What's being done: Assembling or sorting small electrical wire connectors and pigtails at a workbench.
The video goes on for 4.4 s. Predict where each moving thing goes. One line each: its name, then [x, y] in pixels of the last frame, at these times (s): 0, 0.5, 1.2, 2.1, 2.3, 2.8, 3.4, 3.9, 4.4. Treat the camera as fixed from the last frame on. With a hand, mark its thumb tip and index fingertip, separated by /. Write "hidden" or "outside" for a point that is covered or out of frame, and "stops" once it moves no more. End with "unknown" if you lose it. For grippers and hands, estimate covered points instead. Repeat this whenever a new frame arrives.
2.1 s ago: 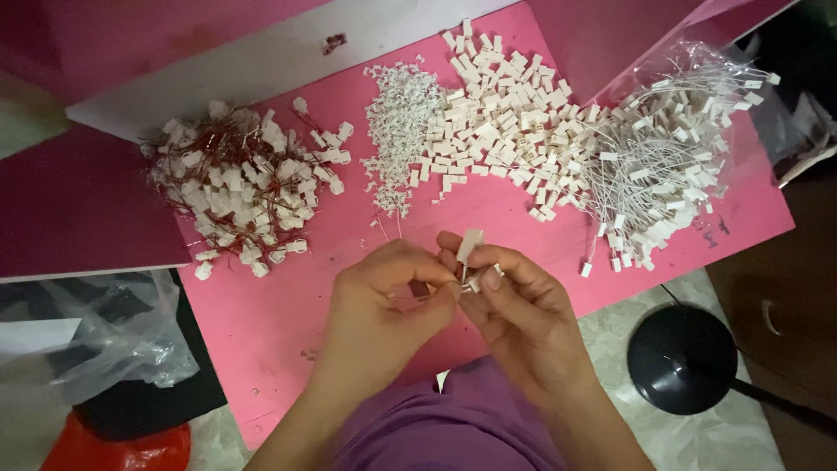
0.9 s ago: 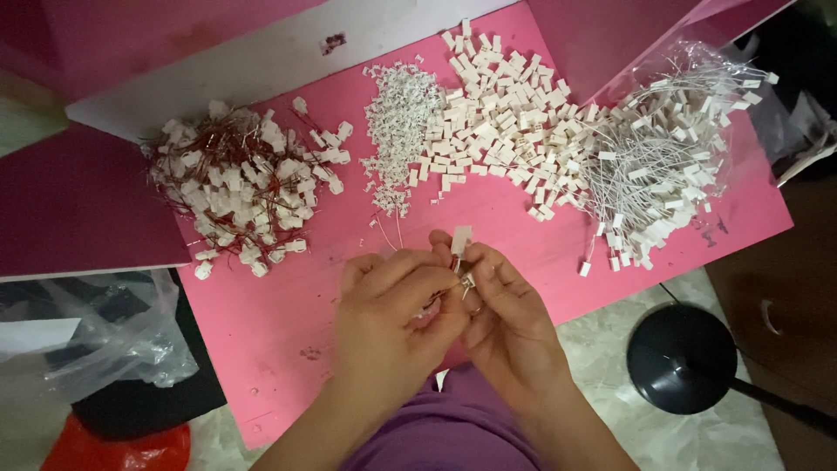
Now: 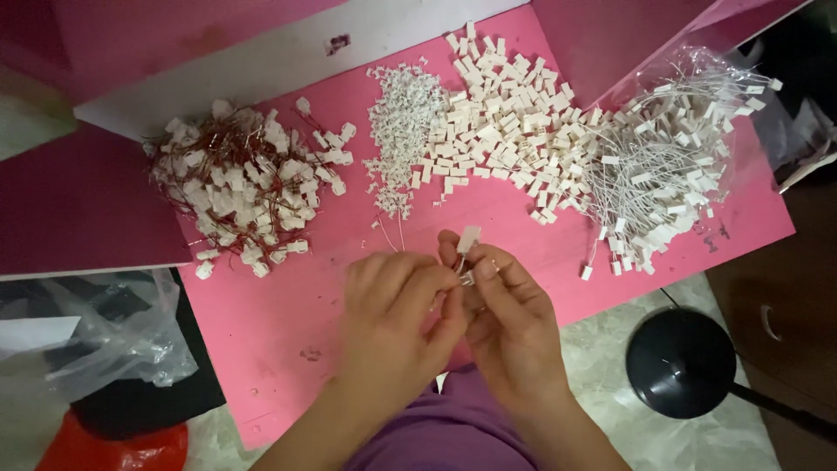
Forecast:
connector assembly with red and white wires: [463, 275] [466, 273] [462, 274] [458, 273] [460, 273] [462, 272] [450, 275] [465, 239] [465, 239]
white connector housing with white wire lead: hidden hidden hidden hidden hidden hidden [438, 272] [444, 280] [457, 288]
left hand: [457, 294]/[451, 279] [456, 296]/[449, 283] [453, 294]/[444, 280] [453, 289]/[445, 278] [454, 293]/[444, 279] [454, 290]/[448, 276] [419, 281]/[417, 274] [424, 288]/[421, 278] [422, 224]/[422, 222]
right hand: [490, 266]/[467, 250] [492, 266]/[474, 252] [487, 267]/[467, 252] [480, 269]/[460, 254] [485, 263]/[462, 252] [490, 261]/[470, 251] [487, 259]/[465, 256] [458, 287]/[450, 256] [475, 282]/[461, 277]

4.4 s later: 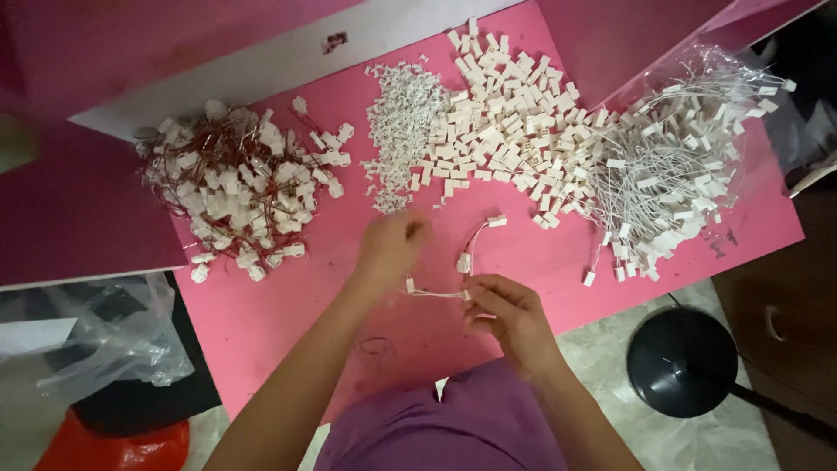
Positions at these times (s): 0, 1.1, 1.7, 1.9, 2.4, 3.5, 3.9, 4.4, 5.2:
white connector housing with white wire lead: [460, 296] [449, 308] [454, 308] [459, 307] [452, 309] [451, 305] [441, 306] [446, 312] [431, 295]
left hand: [425, 229]/[425, 226] [435, 309]/[445, 296] [443, 326]/[441, 298] [447, 325]/[443, 303] [431, 327]/[442, 305] [429, 329]/[434, 300] [424, 327]/[424, 302] [417, 327]/[433, 299] [425, 327]/[424, 312]
right hand: [478, 290]/[464, 284] [457, 295]/[445, 300] [477, 290]/[463, 290] [480, 287]/[468, 293] [471, 292]/[464, 298] [469, 307]/[464, 283] [470, 302]/[455, 288] [467, 313]/[457, 305] [462, 320]/[461, 287]

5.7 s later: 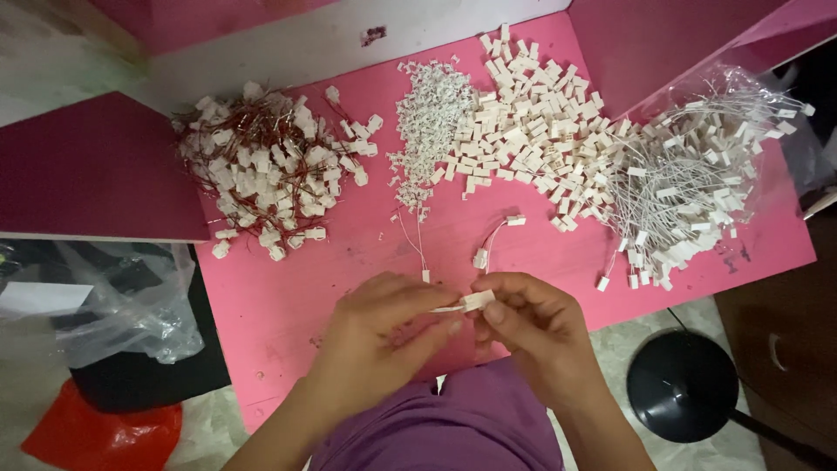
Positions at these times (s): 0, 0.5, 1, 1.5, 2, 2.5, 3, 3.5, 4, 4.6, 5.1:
connector assembly with red and white wires: [488, 245] [488, 245] [488, 245] [488, 245] [488, 245] [488, 245] [488, 245] [494, 234] [518, 253] [600, 307] [557, 283]
white connector housing with white wire lead: [473, 302] [473, 304] [471, 299] [477, 295] [495, 282] [514, 295] [510, 311] [521, 310] [558, 269] [634, 325] [564, 322]
red-wire pigtail with white plug: hidden hidden [304, 234] [313, 237] [367, 246] [451, 260] [446, 284] [460, 261] [474, 237] [514, 299] [492, 318]
left hand: [450, 321]/[451, 292] [442, 321]/[447, 299] [444, 317]/[445, 312] [311, 236]/[310, 228] [276, 190]/[278, 184] [469, 283]/[469, 293] [469, 285]/[471, 279] [492, 238]/[482, 232] [499, 256]/[502, 247] [569, 317]/[566, 300] [533, 301]/[547, 302]
right hand: [495, 310]/[479, 286] [489, 317]/[475, 280] [497, 286]/[477, 278] [501, 282]/[481, 279] [514, 265]/[498, 264] [532, 278]/[512, 276] [526, 291]/[504, 293] [536, 293]/[517, 295] [572, 246]/[538, 231] [660, 292]/[608, 284] [575, 289]/[559, 274]

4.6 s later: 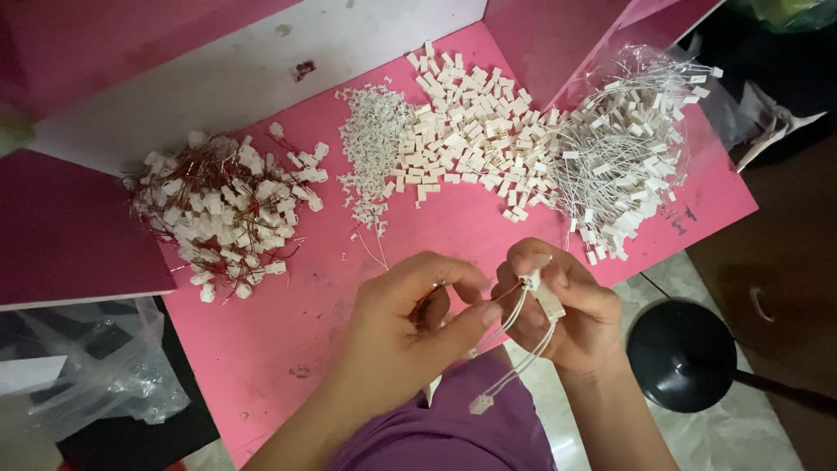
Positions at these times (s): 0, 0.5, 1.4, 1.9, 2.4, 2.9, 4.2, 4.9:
connector assembly with red and white wires: [521, 296] [483, 280] [472, 273] [471, 271] [465, 274] [456, 275] [452, 274] [449, 268]
white connector housing with white wire lead: [549, 306] [493, 316] [480, 298] [475, 297] [465, 297] [453, 303] [447, 302] [445, 294]
red-wire pigtail with white plug: [429, 304] [415, 325] [405, 320] [420, 316] [428, 318] [411, 330] [406, 323] [398, 321]
left hand: [483, 310]/[479, 295] [448, 302]/[464, 300] [433, 317]/[418, 317] [435, 321]/[424, 313] [455, 319]/[442, 307] [439, 318]/[432, 303] [428, 319]/[423, 304] [427, 319]/[420, 315]
right hand: [564, 271]/[523, 273] [496, 283]/[482, 271] [486, 259]/[470, 260] [484, 259]/[470, 257] [468, 266]/[455, 262] [459, 267]/[436, 272] [450, 267]/[439, 267] [459, 267]/[448, 252]

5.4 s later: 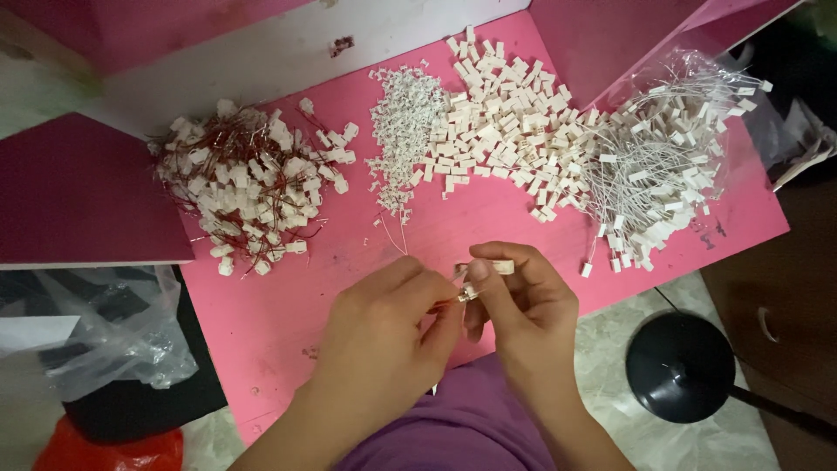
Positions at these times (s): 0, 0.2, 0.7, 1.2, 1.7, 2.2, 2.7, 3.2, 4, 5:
connector assembly with red and white wires: [479, 268] [476, 271] [476, 262] [466, 257] [473, 278] [469, 273] [461, 264] stops
white connector housing with white wire lead: [468, 292] [467, 293] [463, 285] [456, 285] [457, 284] [472, 271] [479, 276] [495, 288] stops
red-wire pigtail with white plug: [441, 305] [434, 306] [412, 293] [404, 289] [406, 295] [421, 293] [427, 297] [447, 316] [394, 325] [438, 314]
left hand: [452, 305]/[447, 304] [450, 301]/[443, 299] [441, 296]/[442, 275] [433, 286]/[428, 287] [434, 297]/[431, 290] [451, 293]/[446, 284] [457, 294]/[451, 281] [481, 312]/[471, 298] [461, 311]/[483, 281] [445, 327]/[431, 326]
right hand: [478, 268]/[474, 252] [478, 270]/[472, 256] [486, 274]/[482, 246] [471, 258]/[463, 250] [472, 246]/[438, 252] [484, 274]/[464, 258] [492, 281]/[469, 263] [505, 292]/[481, 275] [515, 290]/[497, 272] [508, 295]/[490, 275]

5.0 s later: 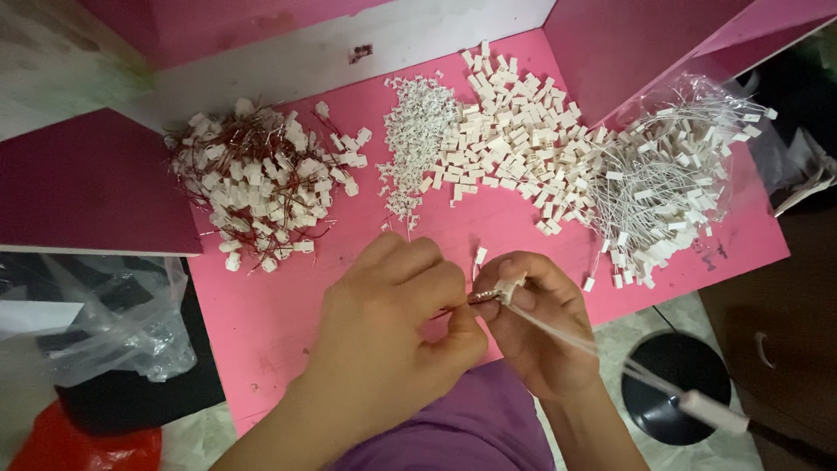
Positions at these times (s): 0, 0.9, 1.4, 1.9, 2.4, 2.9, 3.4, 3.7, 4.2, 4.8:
white connector housing with white wire lead: [506, 288] [497, 285] [493, 285] [493, 286] [491, 292] [491, 289] [533, 281] [555, 282] [543, 281] [536, 279]
red-wire pigtail with white plug: [458, 305] [450, 304] [438, 307] [427, 310] [434, 315] [431, 325] [461, 308] [481, 298] [477, 302] [475, 309]
left hand: [464, 318]/[451, 316] [472, 298]/[471, 286] [467, 294]/[466, 282] [460, 304]/[467, 284] [469, 310]/[473, 297] [467, 318]/[470, 303] [395, 231]/[395, 220] [418, 232]/[420, 228] [452, 210]/[448, 205] [482, 214]/[480, 207]
right hand: [522, 293]/[505, 272] [501, 296]/[491, 267] [495, 296]/[484, 268] [494, 301]/[486, 272] [504, 299]/[480, 268] [504, 297]/[489, 273] [551, 288]/[527, 268] [573, 285]/[554, 270] [559, 279]/[542, 267] [554, 270]/[531, 268]

